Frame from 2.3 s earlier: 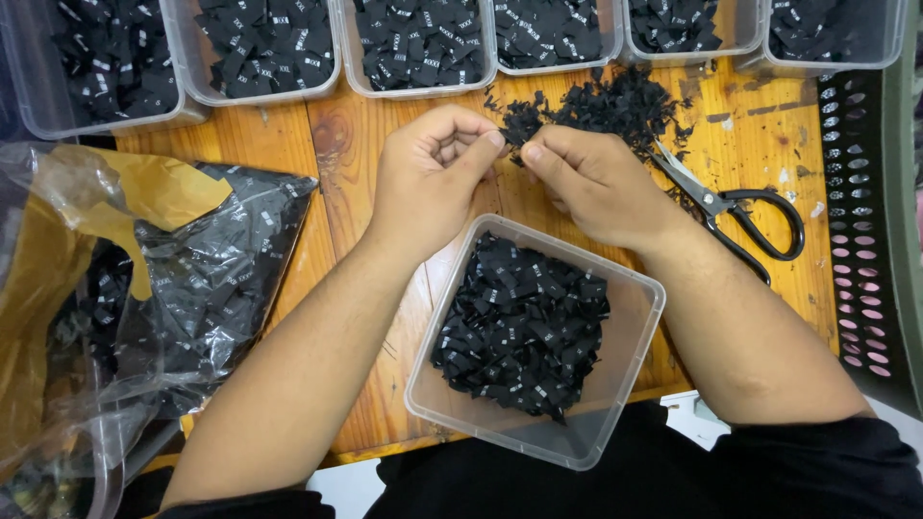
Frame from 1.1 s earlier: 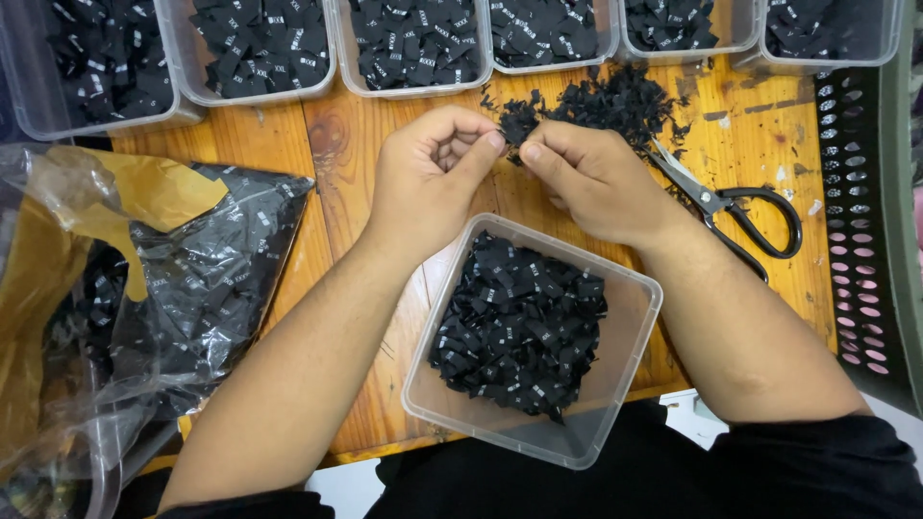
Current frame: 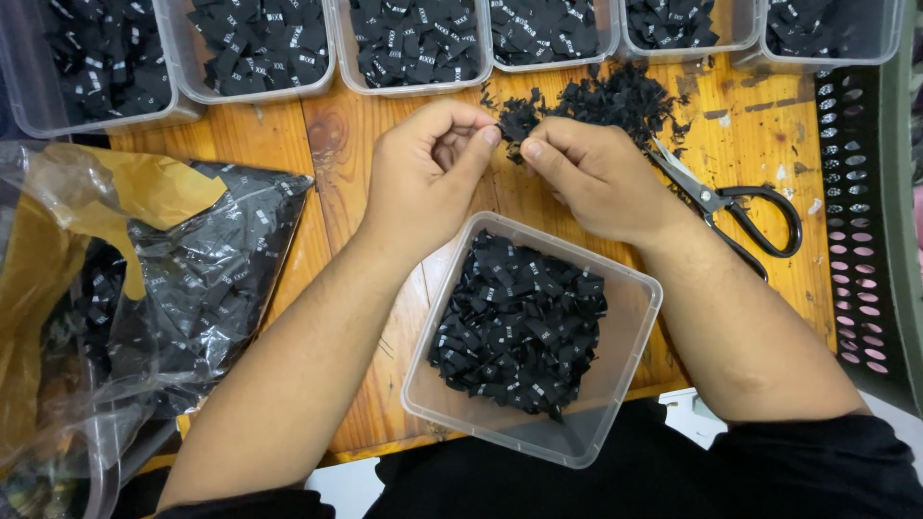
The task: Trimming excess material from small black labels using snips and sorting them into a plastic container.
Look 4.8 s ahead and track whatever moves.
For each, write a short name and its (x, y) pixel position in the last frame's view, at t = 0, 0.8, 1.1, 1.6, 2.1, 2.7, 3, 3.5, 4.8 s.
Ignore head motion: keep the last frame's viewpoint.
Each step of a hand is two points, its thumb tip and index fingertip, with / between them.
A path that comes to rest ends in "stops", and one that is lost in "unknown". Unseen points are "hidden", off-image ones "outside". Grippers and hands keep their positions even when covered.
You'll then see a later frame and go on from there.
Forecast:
small black thread snips: (521, 144) (523, 142) (524, 141) (521, 140) (519, 141) (518, 140) (519, 140) (521, 141) (565, 124)
small black fabric label: (499, 130) (499, 132) (498, 128) (501, 128) (501, 126) (501, 127) (502, 129) (503, 129) (516, 141)
left hand: (492, 131)/(498, 132) (488, 133)/(499, 122) (490, 130)/(496, 110) (491, 130)/(497, 111) (492, 128)/(495, 113) (493, 129)/(496, 115) (493, 129)/(496, 115) (496, 126)/(496, 112) (511, 150)/(501, 116)
right hand: (530, 138)/(520, 172) (534, 135)/(526, 169) (538, 134)/(524, 169) (532, 137)/(522, 166) (530, 140)/(521, 170) (529, 137)/(520, 171) (531, 136)/(522, 173) (532, 137)/(521, 171) (533, 136)/(529, 145)

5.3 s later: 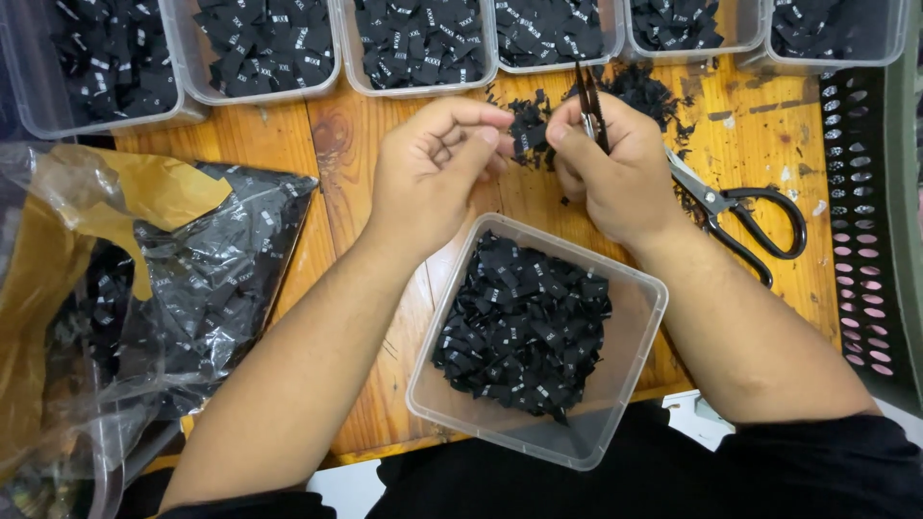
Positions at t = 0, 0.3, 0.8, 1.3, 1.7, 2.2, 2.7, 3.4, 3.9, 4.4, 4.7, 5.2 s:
small black thread snips: (591, 115) (586, 122) (585, 113) (596, 112) (597, 112) (597, 119) (595, 125) (577, 157) (596, 124) (576, 131) stops
small black fabric label: (529, 138) (522, 145) (470, 100) hidden hidden hidden hidden hidden hidden hidden hidden hidden
small black fabric label: hidden hidden hidden hidden hidden hidden hidden (525, 187) (525, 151) stops
left hand: (493, 134)/(510, 121) (533, 171)/(525, 126) (469, 111)/(480, 88) (471, 114)/(487, 93) (497, 301)/(513, 309) (483, 325)/(494, 342) (495, 322)/(508, 326) (506, 207)/(513, 207) (468, 163)/(513, 160) (517, 166)/(515, 150) (518, 157)/(514, 143) (519, 156)/(518, 145)
right hand: (554, 123)/(555, 141) (546, 131)/(549, 146) (559, 124)/(549, 131) (563, 121)/(556, 126) (565, 122)/(557, 124) (563, 129)/(557, 128) (559, 132)/(555, 127) (531, 183)/(538, 183) (542, 139)/(553, 151) (526, 150)/(536, 158) (529, 149)/(532, 144) (530, 148)/(533, 153)

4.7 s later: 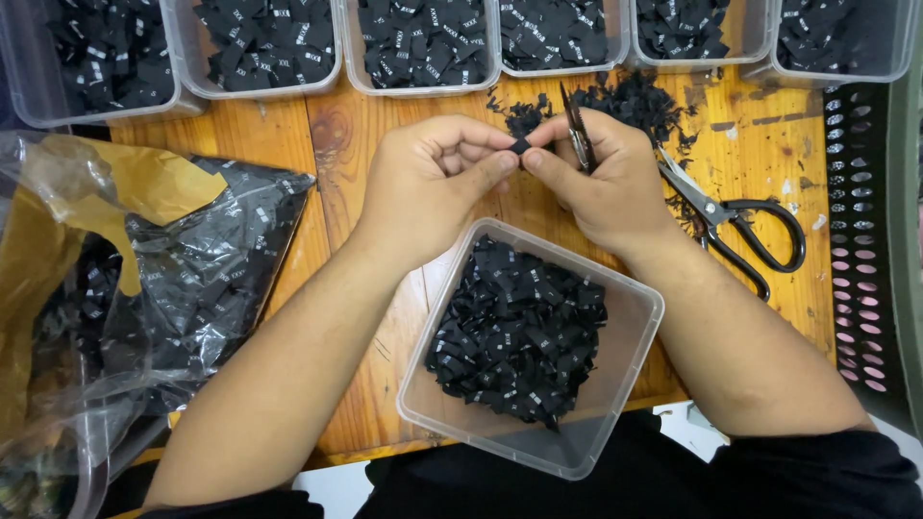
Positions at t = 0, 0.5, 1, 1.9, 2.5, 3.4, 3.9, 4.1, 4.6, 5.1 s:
small black thread snips: (578, 136) (579, 138) (540, 146) (529, 151) (524, 153) (520, 157) (518, 154) (525, 150) (569, 133) (579, 121)
small black fabric label: (521, 148) (520, 150) (505, 133) (506, 134) (506, 134) (504, 136) (505, 137) (505, 135) (521, 145) (522, 140)
left hand: (517, 160)/(514, 146) (518, 159)/(518, 148) (496, 137)/(499, 124) (497, 140)/(500, 127) (497, 139)/(500, 130) (497, 140)/(501, 134) (497, 144)/(500, 137) (497, 141)/(500, 133) (510, 156)/(511, 113) (520, 171)/(513, 118)
right hand: (529, 153)/(532, 147) (530, 152)/(533, 156) (551, 140)/(520, 168) (539, 148)/(519, 180) (535, 146)/(522, 181) (535, 148)/(523, 184) (533, 152)/(525, 188) (540, 148)/(529, 190) (542, 144)/(533, 149) (541, 141)/(541, 141)

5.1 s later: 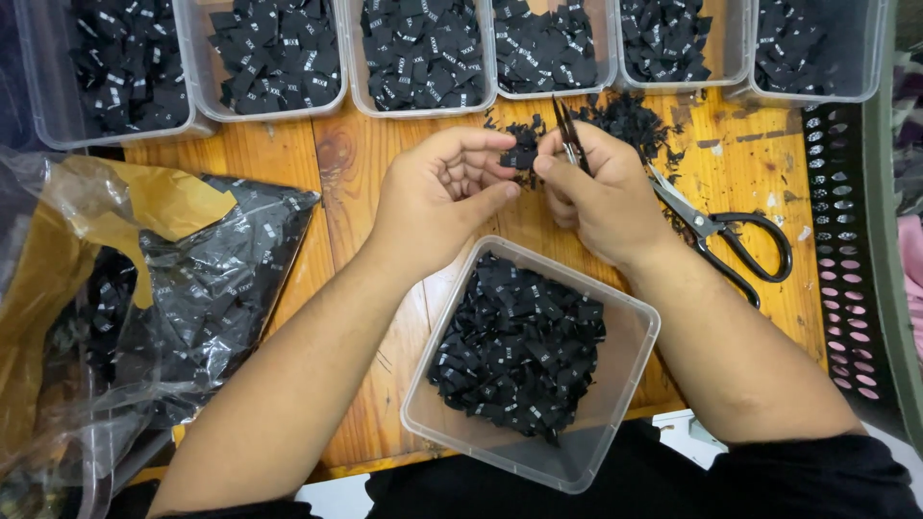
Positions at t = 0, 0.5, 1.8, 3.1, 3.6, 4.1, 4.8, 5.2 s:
small black thread snips: (571, 141) (554, 154) (532, 181) (523, 184) (537, 162) (545, 147) stops
small black fabric label: (518, 159) (500, 169) (502, 174) (502, 178) (491, 155) (463, 127) (435, 107) hidden
left hand: (517, 188)/(510, 139) (508, 174)/(494, 162) (505, 179)/(511, 188) (507, 185)/(508, 202) (491, 166)/(508, 160) (466, 140)/(459, 114) (430, 117)/(422, 81) (277, 78)/(266, 28)
right hand: (536, 159)/(536, 160) (526, 166)/(523, 159) (537, 178)/(519, 190) (528, 182)/(511, 199) (545, 161)/(522, 181) (557, 152)/(528, 167) (548, 162)/(521, 173) (550, 161)/(523, 173)

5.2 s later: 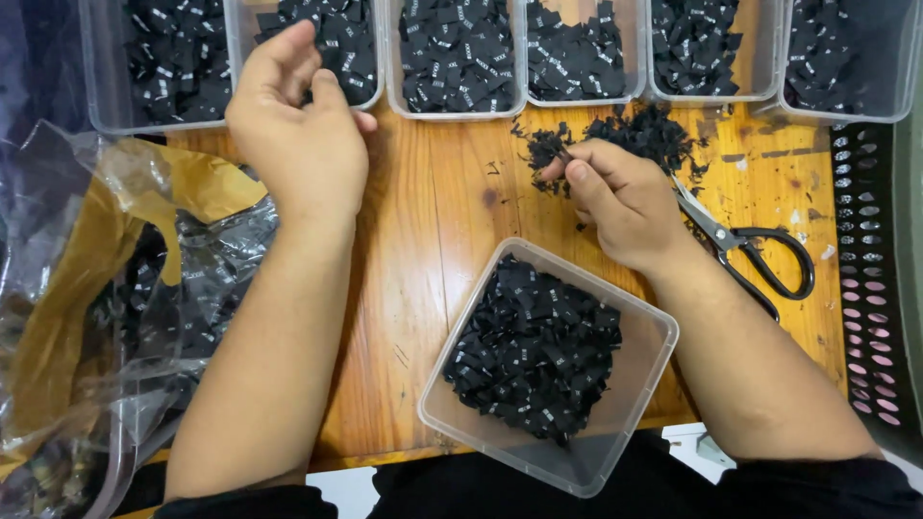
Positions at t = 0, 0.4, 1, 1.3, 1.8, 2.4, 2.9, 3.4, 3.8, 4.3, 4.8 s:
small black thread snips: (567, 157) (566, 157) (560, 155) (559, 158) (561, 156) (584, 161) (564, 184) stops
small black fabric label: hidden hidden hidden hidden hidden (561, 203) (546, 176) stops
left hand: (317, 75)/(310, 27) (434, 115)/(461, 117) (526, 328)/(553, 298) (524, 327)/(530, 339) (539, 312)/(553, 319) (563, 214)/(562, 198) (540, 184)/(543, 174) (542, 187)/(547, 183) stops
right hand: (575, 166)/(547, 176) (579, 164)/(547, 167) (572, 170)/(545, 162) (570, 169)/(542, 164) (572, 167)/(543, 160) (600, 172)/(566, 185) (575, 197)/(550, 198) (570, 199)/(546, 195) (568, 200)/(551, 202) stops

